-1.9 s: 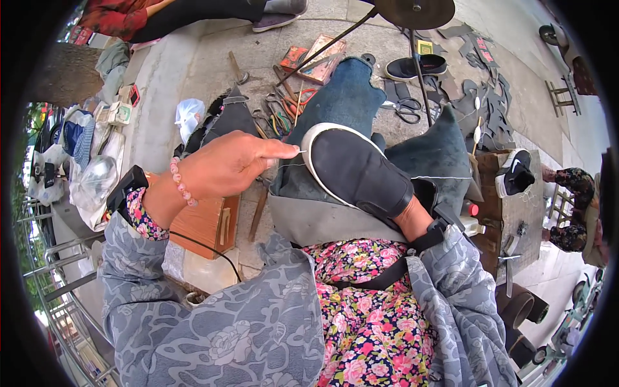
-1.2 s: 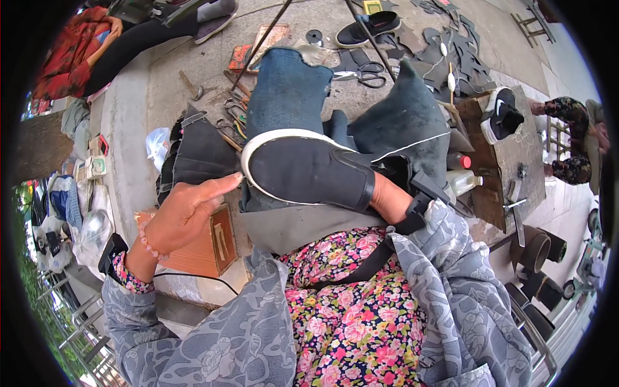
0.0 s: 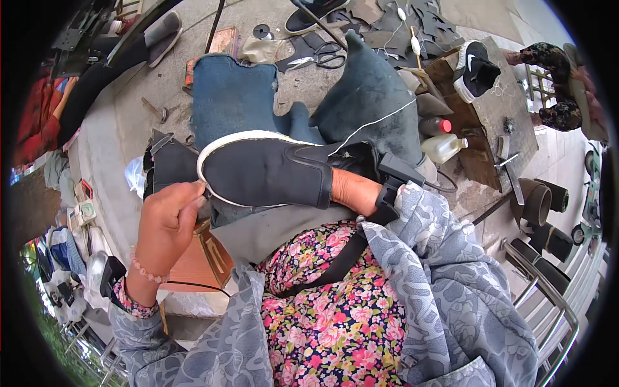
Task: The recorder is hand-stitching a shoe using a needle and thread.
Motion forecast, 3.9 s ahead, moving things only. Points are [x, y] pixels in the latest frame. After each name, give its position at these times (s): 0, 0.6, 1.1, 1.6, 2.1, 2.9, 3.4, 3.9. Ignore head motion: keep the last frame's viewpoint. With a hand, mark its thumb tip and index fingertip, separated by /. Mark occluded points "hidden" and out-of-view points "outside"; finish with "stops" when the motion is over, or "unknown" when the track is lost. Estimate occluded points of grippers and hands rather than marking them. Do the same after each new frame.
black slip-on shoe with white sole: [276, 172] [282, 171] [271, 178] [277, 165] [287, 159] [286, 165] [285, 166] [300, 166]
white thread: [369, 124] [333, 143] [346, 180] [367, 122] [375, 110] [376, 113] [380, 112] [396, 120]
left hand: [195, 201]/[200, 186] [198, 199]/[196, 191] [201, 199]/[200, 190] [195, 195]/[193, 197] [190, 201]/[187, 198] [210, 208]/[203, 207] [216, 206]/[209, 207] [226, 187]/[224, 183]
right hand: [243, 166]/[221, 153] [348, 151]/[337, 140] [381, 157]/[371, 170] [276, 126]/[245, 149] [270, 136]/[244, 147] [291, 103]/[247, 147] [287, 108]/[245, 146] [275, 170]/[259, 154]

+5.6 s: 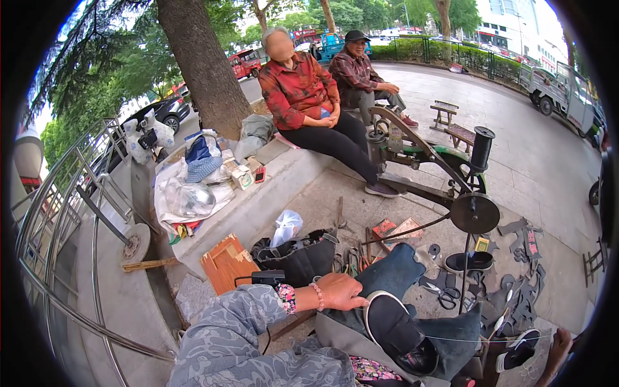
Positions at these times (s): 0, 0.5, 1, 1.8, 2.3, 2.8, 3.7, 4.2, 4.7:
metal hooked stitching awl: [364, 305] [353, 298] [364, 308] [301, 312] [360, 290] [322, 278] [360, 298] [332, 293] [330, 297]
white thread: [457, 340] [357, 306] [370, 311] [352, 320] [371, 289] [350, 296] [370, 304] [359, 307] [355, 304]
left hand: [365, 304]/[345, 298] [344, 302]/[353, 299] [336, 309]/[364, 305] [298, 316]/[313, 312] [365, 287]/[367, 296] [321, 264]/[324, 275] [367, 311]/[367, 304] [341, 312]/[340, 309] [335, 304]/[339, 301]
right hand: [553, 351]/[559, 340] [447, 307]/[447, 292] [375, 305]/[377, 304] [388, 313]/[386, 309] [371, 320]/[380, 298] [373, 317]/[377, 303] [429, 361]/[435, 352] [427, 360]/[432, 354] [438, 357]/[440, 353]

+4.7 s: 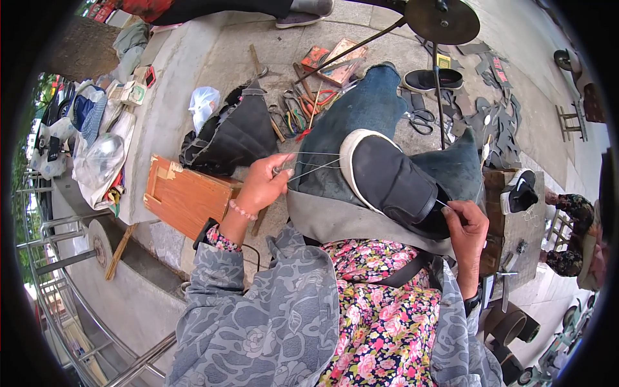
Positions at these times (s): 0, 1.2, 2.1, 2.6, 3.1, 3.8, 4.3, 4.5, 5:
black slip-on shoe with white sole: [395, 182] [391, 176] [385, 173] [382, 174] [385, 175] [391, 173] [387, 172] [391, 172] [392, 172]
metal hooked stitching awl: [280, 167] [210, 159] [280, 155] [307, 141] [289, 151] [296, 140] [274, 135] [303, 139] [323, 139]
white thread: [315, 164] [282, 146] [317, 158] [319, 143] [319, 144] [319, 128] [313, 137] [438, 221] [438, 222]
left hand: [290, 174]/[294, 167] [203, 141]/[206, 148] [304, 167]/[300, 152] [317, 144]/[311, 148] [306, 141]/[305, 151] [293, 109]/[307, 108] [294, 132]/[300, 128] [323, 139]/[331, 140] [360, 138]/[348, 114]
right hand: [448, 211]/[450, 205] [508, 207]/[503, 209] [417, 190]/[418, 161] [416, 191]/[418, 165] [443, 206]/[448, 194] [475, 229]/[462, 238] [473, 220]/[459, 228] [478, 216]/[465, 224] [479, 218]/[465, 229]

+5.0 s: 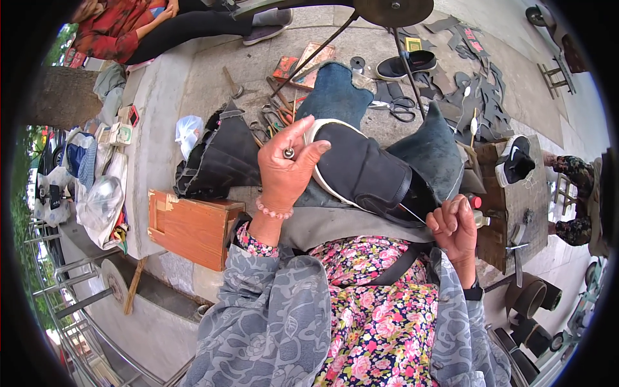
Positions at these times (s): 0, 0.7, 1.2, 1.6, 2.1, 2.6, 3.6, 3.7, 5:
black slip-on shoe with white sole: [368, 169] [369, 178] [371, 169] [370, 189] [369, 188] [366, 189] [365, 198] [365, 198] [362, 206]
metal hooked stitching awl: [289, 152] [289, 166] [233, 164] [285, 183] [292, 191] [288, 189] [293, 176] [293, 176] [288, 185]
white thread: [414, 215] [420, 213] [267, 181] stops
left hand: [325, 143]/[309, 122] [312, 141]/[310, 127] [237, 164]/[238, 159] [280, 196]/[289, 169] [290, 195]/[304, 174] [286, 197]/[300, 176] [260, 200]/[286, 179] [260, 200]/[287, 178] [275, 188]/[300, 178]
right hand: [468, 199]/[456, 213] [483, 216]/[471, 228] [466, 155]/[472, 133] [322, 175]/[305, 142] [326, 171]/[310, 139] [326, 172]/[306, 146] [317, 178]/[297, 152] [316, 178]/[297, 152] [314, 181]/[303, 161]

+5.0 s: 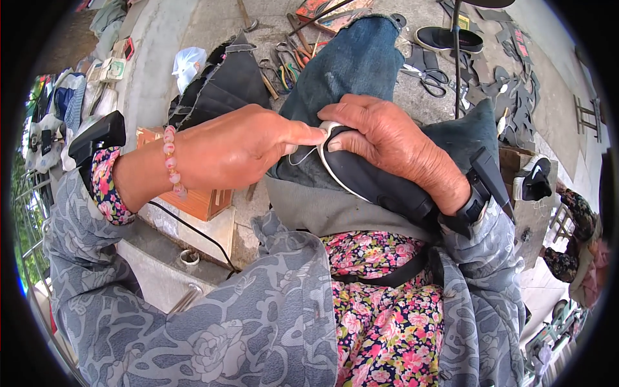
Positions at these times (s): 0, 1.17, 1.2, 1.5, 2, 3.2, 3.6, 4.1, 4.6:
black slip-on shoe with white sole: [377, 180] [366, 151] [367, 152] [366, 157] [359, 159] [350, 160] [354, 160] [357, 152] [357, 146]
metal hooked stitching awl: [302, 145] [295, 134] [294, 136] [295, 150] [289, 156] [279, 154] [291, 158] [300, 137] [290, 132]
white thread: [301, 158] [462, 166] [463, 168] [457, 166] [463, 163] [463, 168] [466, 169] [475, 170] [480, 178]
left hand: [285, 147]/[319, 139] [259, 143]/[289, 133] [260, 143]/[291, 133] [251, 153]/[284, 144] [248, 163]/[284, 155] [243, 164]/[276, 155] [264, 162]/[291, 156] [279, 143]/[297, 134] [279, 140]/[288, 129]
right hand: [335, 144]/[325, 116] [358, 135]/[326, 123] [355, 138]/[324, 126] [363, 129]/[327, 124] [401, 108]/[337, 119] [336, 147]/[322, 128] [339, 149]/[320, 131] [378, 149]/[355, 134] [439, 197]/[437, 176]

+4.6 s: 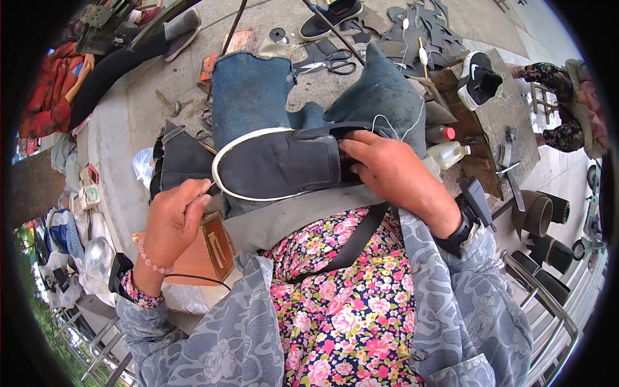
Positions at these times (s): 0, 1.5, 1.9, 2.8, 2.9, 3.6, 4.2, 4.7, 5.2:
black slip-on shoe with white sole: [288, 163] [287, 167] [290, 168] [294, 167] [299, 165] [300, 161] [298, 176] [315, 160] [308, 154]
metal hooked stitching awl: [209, 189] [213, 191] [220, 191] [223, 186] [227, 182] [220, 179] [239, 203] [198, 242] [196, 194]
white thread: [385, 122] [378, 122] [376, 123] [386, 132] [389, 131] [232, 177] [244, 200] [224, 209] [202, 178]
left hand: [204, 198]/[207, 187] [204, 200]/[207, 197] [207, 200]/[206, 199] [220, 188]/[215, 185] [225, 184]/[220, 182] [227, 189]/[212, 186] [220, 232]/[229, 195] [192, 257]/[207, 240] [187, 191]/[209, 197]
right hand: [363, 164]/[348, 147] [267, 163]/[237, 168] [265, 165]/[238, 171] [267, 177]/[240, 168] [269, 177]/[243, 165] [366, 144]/[351, 135] [257, 201]/[239, 189] [264, 202]/[244, 196] [247, 193]/[228, 180]

